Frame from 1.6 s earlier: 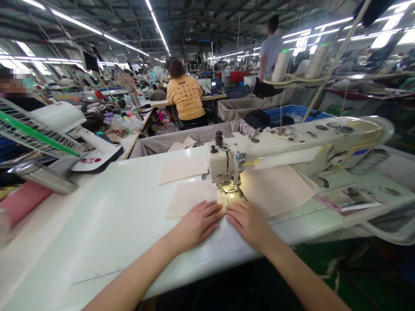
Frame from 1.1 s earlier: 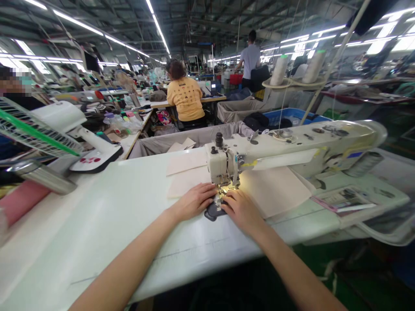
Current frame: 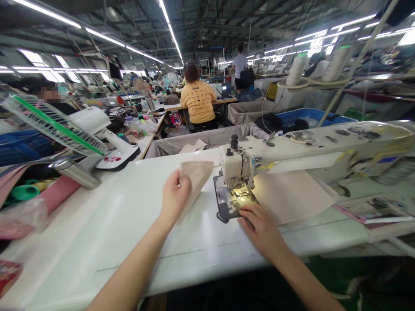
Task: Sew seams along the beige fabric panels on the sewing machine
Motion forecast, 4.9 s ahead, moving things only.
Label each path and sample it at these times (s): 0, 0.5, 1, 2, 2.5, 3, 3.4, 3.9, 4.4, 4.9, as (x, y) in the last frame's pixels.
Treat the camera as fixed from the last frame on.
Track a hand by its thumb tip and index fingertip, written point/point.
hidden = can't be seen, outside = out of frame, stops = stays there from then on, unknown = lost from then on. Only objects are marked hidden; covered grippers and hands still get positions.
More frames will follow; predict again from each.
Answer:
beige fabric panel: (193, 183) (211, 224) (210, 229) (213, 213) (215, 199) (208, 183) (203, 181) (201, 176) stops
beige fabric panel: (293, 194) (293, 194) (293, 194) (293, 194) (293, 194) (292, 192) (288, 195) (286, 231) (229, 251) (227, 221)
left hand: (186, 181)/(188, 174) (207, 224)/(213, 212) (222, 225)/(229, 209) (227, 220)/(234, 208) (228, 225)/(238, 216) (223, 200)/(233, 196) (223, 200)/(232, 194) (224, 209)/(229, 197) (200, 263)/(217, 249) (205, 218)/(203, 224)
right hand: (240, 218)/(237, 215) (232, 217)/(224, 208) (235, 226)/(229, 215) (237, 223)/(233, 213) (240, 224)/(235, 216) (257, 203)/(257, 201) (267, 199)/(271, 206) (256, 240)/(262, 251) (261, 288)/(236, 266) (246, 220)/(244, 206)

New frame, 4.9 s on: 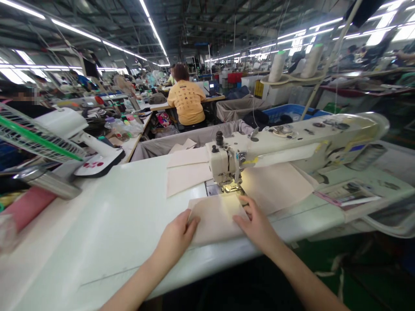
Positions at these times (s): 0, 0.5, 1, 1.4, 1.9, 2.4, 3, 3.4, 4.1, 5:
beige fabric panel: (217, 218) (217, 216) (215, 216) (204, 213) (205, 213) (201, 213) (198, 190) (194, 185) (191, 201) (199, 212)
left hand: (196, 217)/(195, 224) (196, 213)/(193, 220) (206, 214)/(215, 198) (220, 215)/(224, 199) (219, 214)/(223, 198) (221, 230)/(233, 219) (217, 208)/(225, 201) (214, 195)/(223, 188) (217, 220)/(219, 199) (219, 217)/(216, 195)
right hand: (236, 215)/(235, 201) (236, 212)/(232, 210) (235, 219)/(234, 218) (226, 215)/(223, 208) (226, 213)/(223, 206) (236, 230)/(231, 220) (226, 207)/(225, 202) (227, 210)/(224, 202) (237, 212)/(231, 211) (235, 213)/(229, 210)

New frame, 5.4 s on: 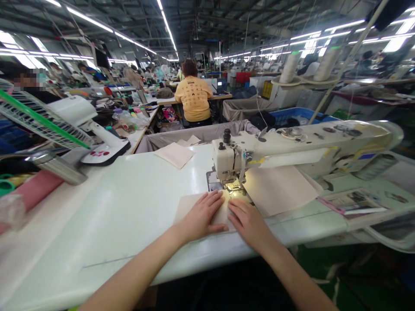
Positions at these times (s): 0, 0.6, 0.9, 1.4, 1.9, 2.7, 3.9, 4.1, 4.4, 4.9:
beige fabric panel: (204, 213) (204, 207) (203, 207) (202, 197) (199, 181) (193, 178) (194, 217) (206, 221) (204, 223) (206, 216)
left hand: (227, 230)/(226, 199) (224, 226)/(226, 195) (224, 223)/(225, 198) (224, 227)/(233, 215) (219, 199)/(227, 193) (217, 196)/(216, 180) (184, 214)/(201, 196) (201, 226)/(211, 209) (206, 225)/(209, 203) (218, 222)/(221, 201)
right hand: (230, 214)/(225, 207) (228, 210)/(224, 204) (230, 213)/(225, 205) (234, 216)/(226, 211) (228, 199)/(224, 196) (229, 209)/(225, 205) (239, 204)/(235, 207) (232, 203)/(226, 203) (200, 220)/(198, 202) (229, 219)/(225, 206)

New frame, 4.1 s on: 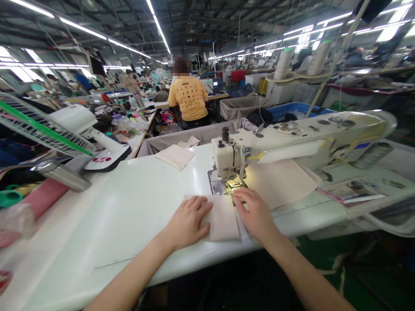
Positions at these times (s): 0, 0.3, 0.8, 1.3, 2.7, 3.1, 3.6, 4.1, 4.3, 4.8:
beige fabric panel: (211, 217) (208, 218) (210, 213) (207, 205) (198, 177) (196, 176) (195, 170) (194, 167) stops
left hand: (206, 223)/(215, 206) (211, 221)/(212, 200) (222, 218)/(224, 198) (221, 212)/(225, 194) (217, 192)/(226, 185) (216, 190)/(224, 183) (217, 184)/(217, 175) (230, 212)/(234, 207) (234, 214)/(238, 209) (227, 215)/(233, 211)
right hand: (234, 198)/(229, 199) (204, 217)/(202, 200) (233, 214)/(228, 202) (231, 208)/(226, 196) (234, 195)/(234, 193) (256, 190)/(258, 195) (259, 183)/(264, 189) (260, 183)/(267, 188) (260, 194)/(264, 196) (261, 192)/(267, 196)

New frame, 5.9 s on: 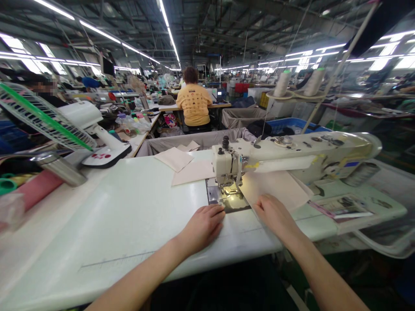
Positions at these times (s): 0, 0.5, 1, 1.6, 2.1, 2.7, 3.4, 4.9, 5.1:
beige fabric panel: (275, 192) (274, 193) (275, 192) (276, 193) (269, 221) (219, 250) (212, 217) (204, 221) (201, 213)
left hand: (221, 224)/(227, 218) (221, 225)/(228, 217) (221, 225)/(228, 217) (221, 225)/(227, 217) (226, 237)/(237, 212) (183, 262)/(200, 258) (191, 219)/(191, 221) (222, 220)/(226, 206) (221, 216)/(225, 202)
right hand: (258, 205)/(260, 212) (255, 203)/(260, 210) (246, 199)/(251, 198) (248, 196)/(252, 200) (238, 230)/(234, 236) (247, 276)/(226, 261) (233, 215)/(227, 210) (229, 219)/(223, 212) (226, 214)/(222, 206)

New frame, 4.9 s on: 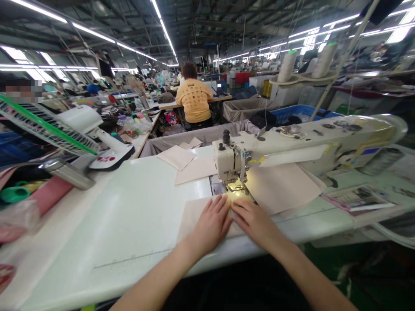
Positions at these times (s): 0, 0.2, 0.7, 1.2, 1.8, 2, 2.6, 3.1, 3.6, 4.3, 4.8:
beige fabric panel: (209, 219) (205, 211) (205, 208) (204, 208) (202, 187) (199, 182) (194, 183) (192, 190) (205, 212) (207, 210) (206, 207)
left hand: (228, 217)/(231, 202) (226, 213)/(229, 198) (225, 210)/(228, 196) (228, 230)/(238, 218) (222, 204)/(230, 199) (220, 196)/(229, 191) (215, 194)/(216, 183) (180, 182)/(174, 167) (201, 222)/(211, 205) (221, 212)/(227, 198) (220, 209)/(226, 194)
right hand: (235, 216)/(228, 209) (231, 211)/(226, 202) (230, 209)/(226, 201) (239, 225)/(233, 217) (231, 202)/(229, 200) (230, 200)/(228, 196) (232, 207)/(230, 201) (233, 206)/(231, 203) (209, 217)/(202, 207) (229, 212)/(225, 202) (229, 212)/(225, 200)

